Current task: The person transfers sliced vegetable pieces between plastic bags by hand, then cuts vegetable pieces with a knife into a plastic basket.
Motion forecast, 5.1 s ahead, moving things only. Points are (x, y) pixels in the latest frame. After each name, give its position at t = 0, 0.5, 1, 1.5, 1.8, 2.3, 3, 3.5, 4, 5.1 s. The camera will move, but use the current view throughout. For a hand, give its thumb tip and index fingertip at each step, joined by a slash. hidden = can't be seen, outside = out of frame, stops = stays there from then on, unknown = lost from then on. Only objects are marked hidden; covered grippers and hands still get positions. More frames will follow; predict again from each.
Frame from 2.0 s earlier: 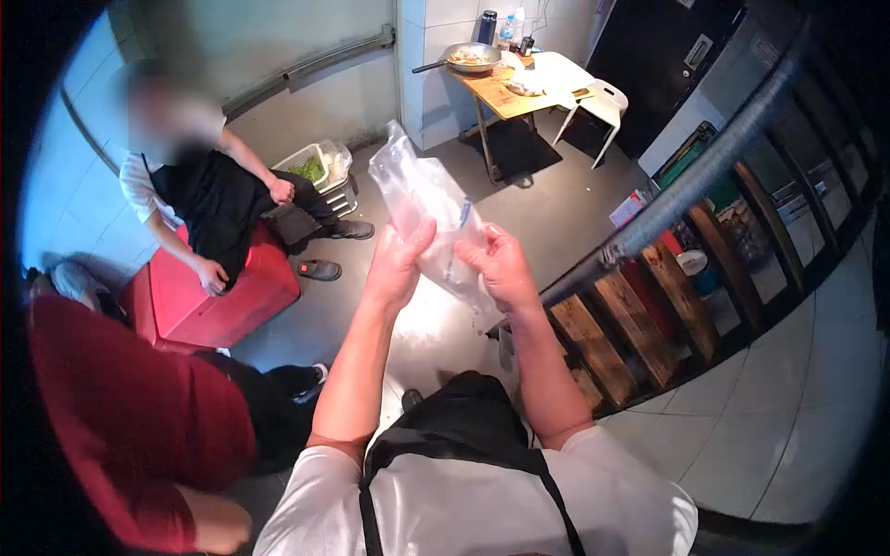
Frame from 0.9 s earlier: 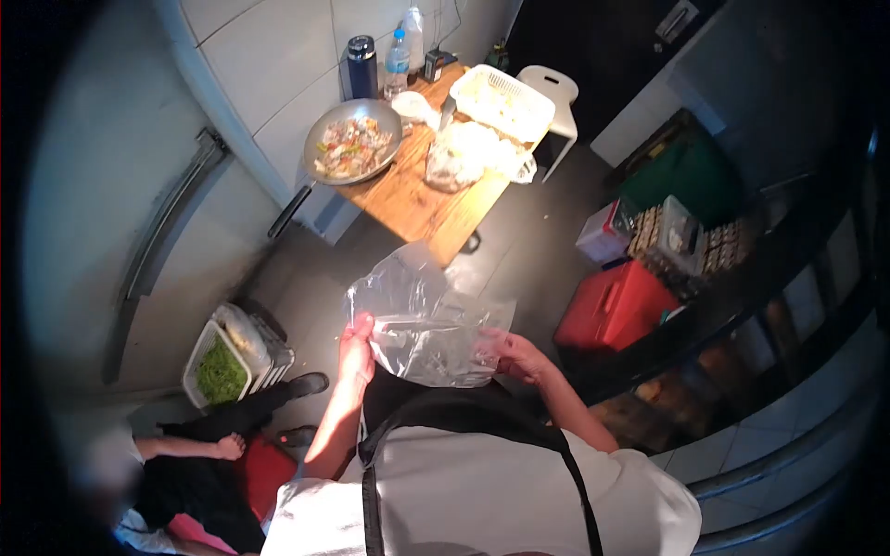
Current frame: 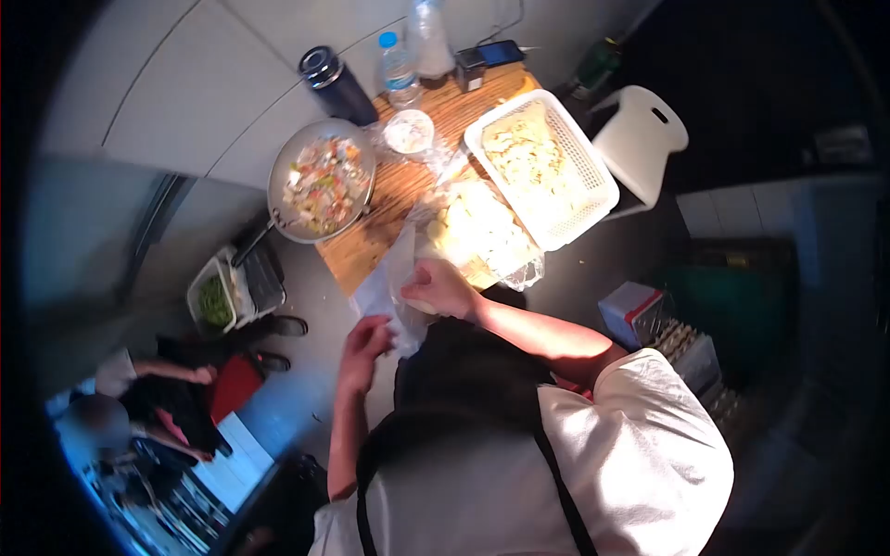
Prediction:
clear zip plastic bag: (394, 285) (427, 327) (394, 345) (373, 365) (362, 323) (394, 312) (401, 311) (399, 314) (414, 297) (413, 292)
left hand: (382, 327)/(385, 320) (431, 347)/(428, 336) (356, 375)/(352, 372) (342, 408)/(346, 402) (347, 350)/(356, 342) (375, 316)/(380, 310) (376, 318)/(386, 310) (377, 318)/(383, 303) (373, 306)/(382, 290) (387, 297)/(368, 289)
right hand: (405, 292)/(418, 287) (442, 345)/(450, 345) (426, 316)/(434, 315) (465, 244)/(437, 220) (469, 246)/(430, 246) (467, 237)/(430, 244) (450, 230)/(418, 207) (388, 302)/(383, 304) (489, 240)/(460, 208) (467, 220)/(452, 202)

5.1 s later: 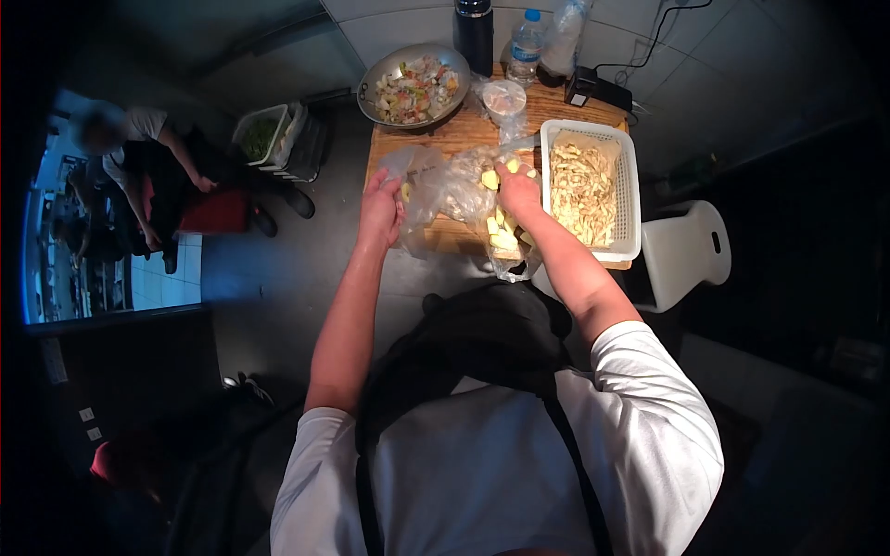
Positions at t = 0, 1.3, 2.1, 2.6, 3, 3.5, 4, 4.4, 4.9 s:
clear zip plastic bag: (420, 195) (409, 194) (414, 192) (413, 189) (413, 190) (413, 193) (408, 190) (410, 193) (394, 194)
left hand: (398, 178)/(388, 168) (387, 179)/(378, 173) (392, 182)/(380, 176) (397, 181)/(385, 173) (397, 181)/(384, 172) (394, 181)/(383, 173) (389, 185)/(377, 177) (393, 186)/(379, 179) (386, 193)/(378, 190)
right hand: (502, 188)/(500, 166) (496, 189)/(496, 170) (538, 164)/(534, 172) (560, 172)/(560, 188) (560, 169)/(563, 189) (522, 166)/(508, 147) (507, 168)/(524, 118) (477, 181)/(490, 155) (489, 184)/(498, 154)

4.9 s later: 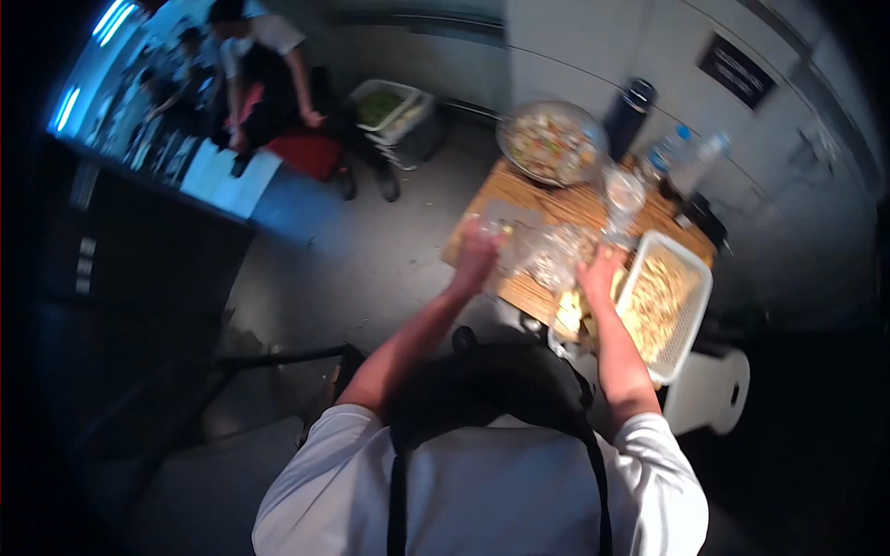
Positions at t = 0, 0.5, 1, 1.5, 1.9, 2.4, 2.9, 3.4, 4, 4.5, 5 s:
clear zip plastic bag: (508, 236) (508, 233) (509, 234) (510, 233) (506, 228) (515, 235) (496, 211) (524, 239) (505, 237) (514, 217) (528, 226)
peeled ginger pieces: (574, 306) (574, 306) (574, 306) (603, 255) (617, 249) (516, 237) (489, 208) (510, 226) (495, 239) (510, 222) (505, 234)
left hand: (501, 233)/(494, 225) (499, 235)/(488, 218) (504, 237)/(494, 220) (504, 237)/(492, 220) (496, 222)/(482, 210) (496, 210)/(506, 201) (456, 145)/(474, 144) (497, 211)/(497, 204) (483, 225)/(487, 228) (474, 177)/(490, 165) (505, 203)/(515, 194)
right hand: (582, 264)/(601, 241) (588, 260)/(599, 248) (583, 264)/(596, 246) (596, 263)/(601, 242) (605, 245)/(619, 235) (520, 223)/(515, 218) (604, 278)/(624, 265) (669, 356)/(695, 355) (543, 215)/(539, 213) (546, 190)/(545, 191) (570, 205)/(569, 198)

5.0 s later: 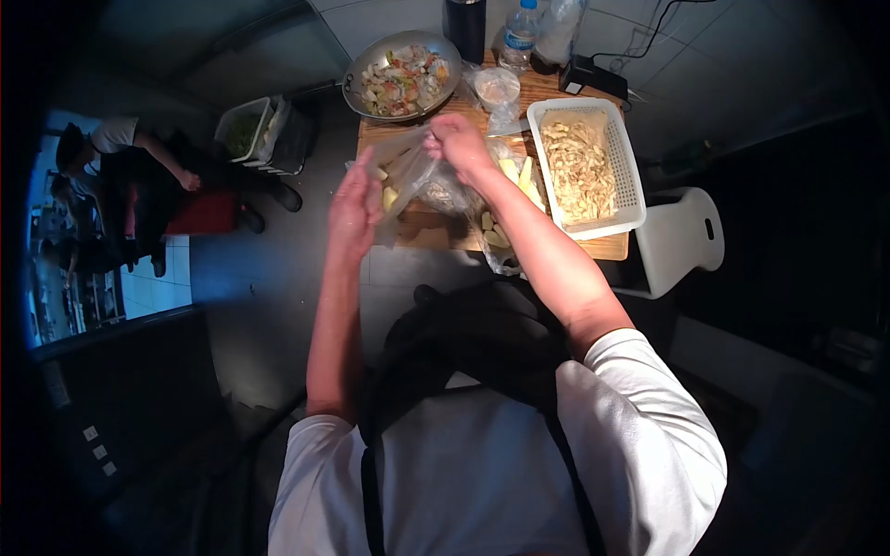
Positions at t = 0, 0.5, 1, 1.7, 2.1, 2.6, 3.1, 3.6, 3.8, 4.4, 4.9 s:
clear zip plastic bag: (399, 174) (419, 181) (421, 182) (427, 184) (427, 183) (424, 184) (406, 185) (426, 180) stops
peeled ginger pieces: (388, 190) (379, 183) (375, 183) (375, 181) (375, 182) (373, 183) stops
left hand: (359, 167)/(369, 151) (412, 178)/(417, 164) (395, 179)/(399, 163) (403, 176)/(402, 158) (404, 176)/(404, 159) (403, 169)/(402, 153) (376, 157)/(382, 141) (398, 161)/(402, 147) stops
right hand: (433, 130)/(431, 123) (502, 243)/(497, 223) (492, 238)/(482, 219) (494, 233)/(483, 227) (505, 227)/(488, 221) (491, 167)/(488, 149) (400, 178)/(392, 165) (522, 223)/(522, 206) (520, 223)/(516, 212) (514, 225)/(506, 219) (516, 191)/(516, 170)

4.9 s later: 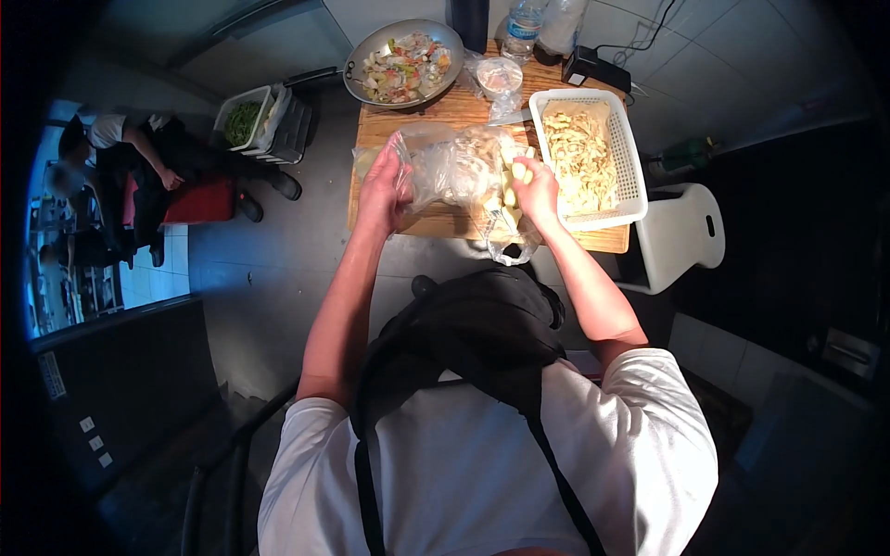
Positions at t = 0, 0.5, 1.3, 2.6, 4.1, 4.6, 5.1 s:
clear zip plastic bag: (424, 167) (412, 172) (411, 168) (407, 167) (408, 161) (405, 167) (403, 168)
peeled ginger pieces: (367, 164) (400, 170) (401, 163) stops
left hand: (392, 149)/(399, 135) (376, 152)/(382, 136) (375, 157)/(383, 140) (372, 154)/(381, 138) (380, 151)/(386, 135) (377, 156)/(388, 141) (381, 157)/(390, 142)
right hand: (517, 180)/(516, 159) (451, 156)/(449, 140) (497, 187)/(518, 149) (505, 187)/(503, 136) (529, 193)/(524, 173) (519, 177)/(522, 165) (544, 176)/(545, 166)

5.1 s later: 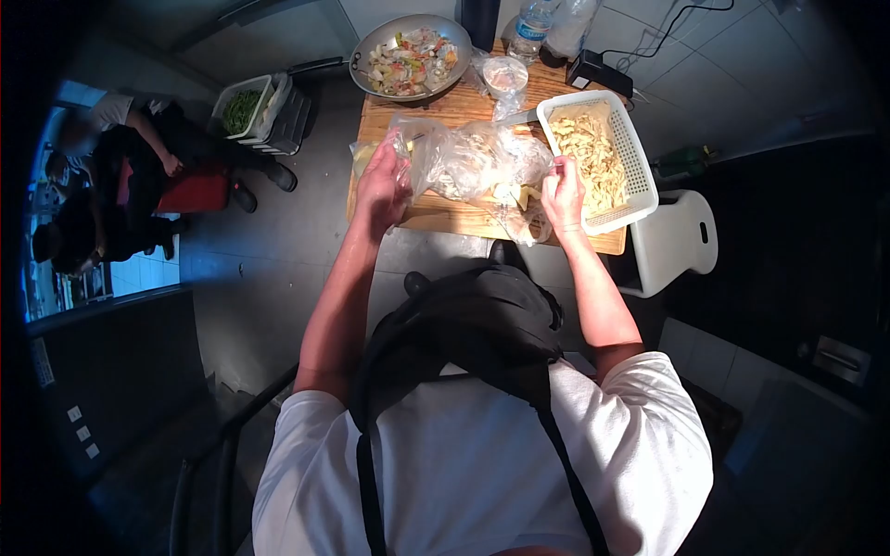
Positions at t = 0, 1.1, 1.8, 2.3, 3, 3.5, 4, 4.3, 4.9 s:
clear zip plastic bag: (410, 158) (403, 161) (398, 160) (397, 154) (400, 161) (394, 168) (404, 161) (396, 149) (422, 141)
thin plastic carrier bag of ginger: (489, 172) (489, 172) (489, 172) (478, 165) (497, 176) (497, 176) (497, 176) (492, 173) (534, 183)
white plastic basket of ginger peelings: (597, 161) (596, 160) (596, 160) (596, 160) (596, 160) (597, 159) (612, 156) stops
peeled ginger pieces: (407, 150) (401, 155) (396, 162) (397, 160) (399, 160) (391, 166) (403, 157) (396, 154) (423, 149)
left hand: (389, 145)/(398, 131) (376, 148)/(387, 132) (361, 150)/(372, 132) (365, 153)/(376, 136) (373, 156)/(385, 142) (352, 163)/(362, 145) (364, 154)/(371, 138) (348, 134)/(360, 122) (387, 114)/(389, 107)
right hand: (550, 173)/(551, 163) (532, 126)/(524, 126) (504, 177)/(505, 170) (495, 165)/(509, 164) (478, 172)/(495, 160) (610, 211)/(649, 219) (637, 210)/(666, 199) (534, 205)/(531, 184) (583, 157)/(573, 167)

